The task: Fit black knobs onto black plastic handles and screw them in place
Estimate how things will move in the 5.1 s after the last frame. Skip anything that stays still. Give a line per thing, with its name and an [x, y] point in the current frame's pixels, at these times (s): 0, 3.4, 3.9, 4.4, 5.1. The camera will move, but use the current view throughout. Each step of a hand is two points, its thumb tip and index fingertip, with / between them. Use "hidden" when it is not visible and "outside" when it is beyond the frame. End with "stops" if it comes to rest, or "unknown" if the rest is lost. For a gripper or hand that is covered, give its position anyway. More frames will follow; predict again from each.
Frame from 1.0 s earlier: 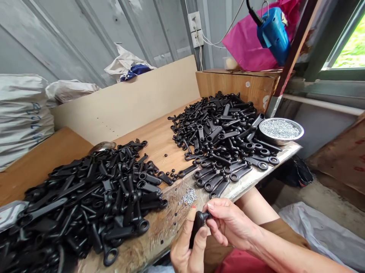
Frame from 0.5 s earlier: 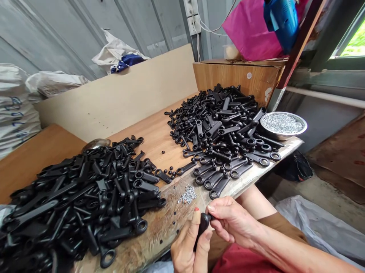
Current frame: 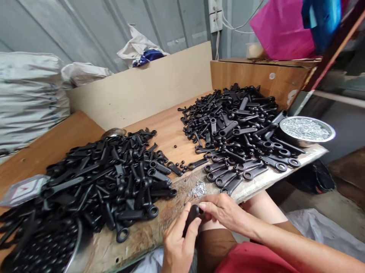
black plastic handle: hidden [158, 210] [191, 216] [221, 211] [224, 212]
black ball knob: hidden hidden [210, 206] [243, 200] [237, 202]
left hand: [194, 219]/[192, 203] [157, 233]/[148, 216] [194, 222]/[189, 199] [226, 213]/[214, 194] [222, 217]/[216, 194]
right hand: [199, 200]/[205, 212] [157, 205]/[180, 206] [214, 206]/[204, 204] [246, 198]/[234, 200] [239, 196]/[228, 202]

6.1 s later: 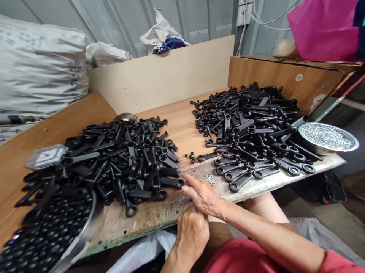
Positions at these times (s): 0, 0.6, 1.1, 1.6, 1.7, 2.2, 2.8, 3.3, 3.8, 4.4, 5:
black plastic handle: hidden hidden hidden hidden hidden hidden hidden [201, 187] [240, 207] [220, 197] [223, 201]
black ball knob: hidden hidden hidden hidden hidden hidden [210, 167] [241, 199] [261, 202] [237, 191] [236, 191]
left hand: [200, 211]/[207, 211] [221, 213]/[219, 192] unknown
right hand: [184, 187]/[178, 178] [220, 205]/[217, 206] [269, 121]/[271, 124] [244, 127]/[245, 129] [231, 132]/[232, 134] [193, 154]/[191, 156] [212, 167]/[208, 170] [245, 196]/[235, 196] [268, 201]/[253, 201] [239, 188]/[230, 192] [237, 185]/[229, 190]

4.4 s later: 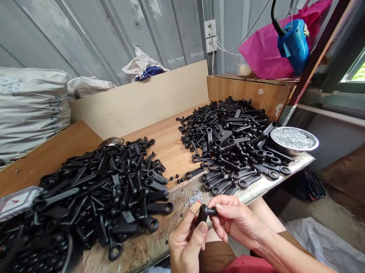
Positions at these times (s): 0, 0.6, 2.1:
black plastic handle: [201, 220] [206, 223] [185, 232]
left hand: [203, 223]/[198, 205] [209, 227]/[201, 211] [188, 233]/[193, 224]
right hand: [217, 207]/[210, 212] [217, 203]/[211, 209] [177, 203]/[166, 191]

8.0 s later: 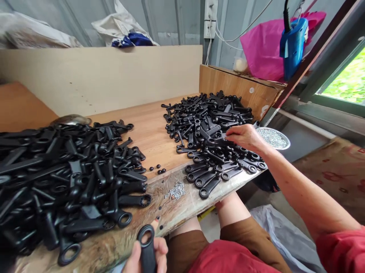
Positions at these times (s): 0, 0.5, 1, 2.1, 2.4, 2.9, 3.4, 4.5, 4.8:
black plastic handle: hidden hidden hidden [172, 220] [186, 211] [172, 212] [173, 211] [173, 206] [173, 205]
black ball knob: hidden hidden hidden [200, 227] [206, 231] [192, 233] [188, 230] [183, 227] [182, 227]
right hand: [226, 138]/[225, 140] [177, 154]/[180, 154] [168, 161]/[171, 161] [203, 231]/[195, 225] [207, 247]/[203, 236] [193, 251]/[186, 238] [187, 232]/[179, 235] [179, 219]/[188, 233] [180, 211]/[179, 239]

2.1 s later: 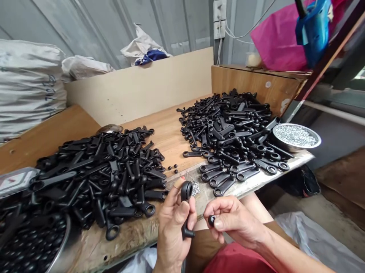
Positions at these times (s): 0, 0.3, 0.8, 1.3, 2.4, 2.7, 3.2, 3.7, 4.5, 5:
black plastic handle: [186, 210] [196, 203] [185, 203] [188, 203] [189, 200] [189, 200] [181, 211] [174, 225] [184, 244] [181, 241]
black ball knob: [212, 220] [217, 224] [204, 224] [201, 222] [198, 220] [197, 220] [178, 214] [161, 209] hidden hidden
left hand: [186, 199]/[182, 181] [201, 192]/[193, 177] [188, 197]/[178, 180] [191, 202]/[180, 184] unknown
right hand: [214, 224]/[207, 218] [217, 237]/[214, 228] [204, 239]/[198, 228] [200, 223]/[194, 226] [193, 212]/[202, 226] [193, 205]/[194, 230] [190, 207]/[179, 205] [182, 235]/[187, 232] [155, 219]/[149, 216] [188, 231]/[176, 232]

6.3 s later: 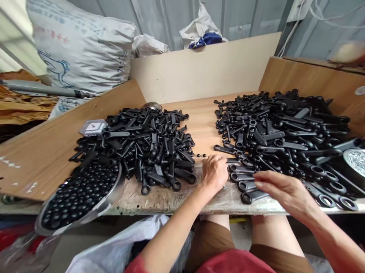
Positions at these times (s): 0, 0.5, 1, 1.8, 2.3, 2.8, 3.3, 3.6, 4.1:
black plastic handle: hidden hidden hidden [186, 168] [232, 225] [230, 210] [226, 208] [231, 211] [234, 209]
black ball knob: hidden hidden hidden [238, 191] [251, 236] [259, 205] [252, 204] [252, 205] [247, 205]
right hand: [257, 185]/[253, 182] [207, 157]/[206, 159] [207, 155]/[207, 158] [242, 191]/[232, 187] [260, 248]/[245, 240] [266, 204]/[251, 203] [257, 201]/[245, 202] [257, 203]/[243, 201] [252, 202]/[241, 205]

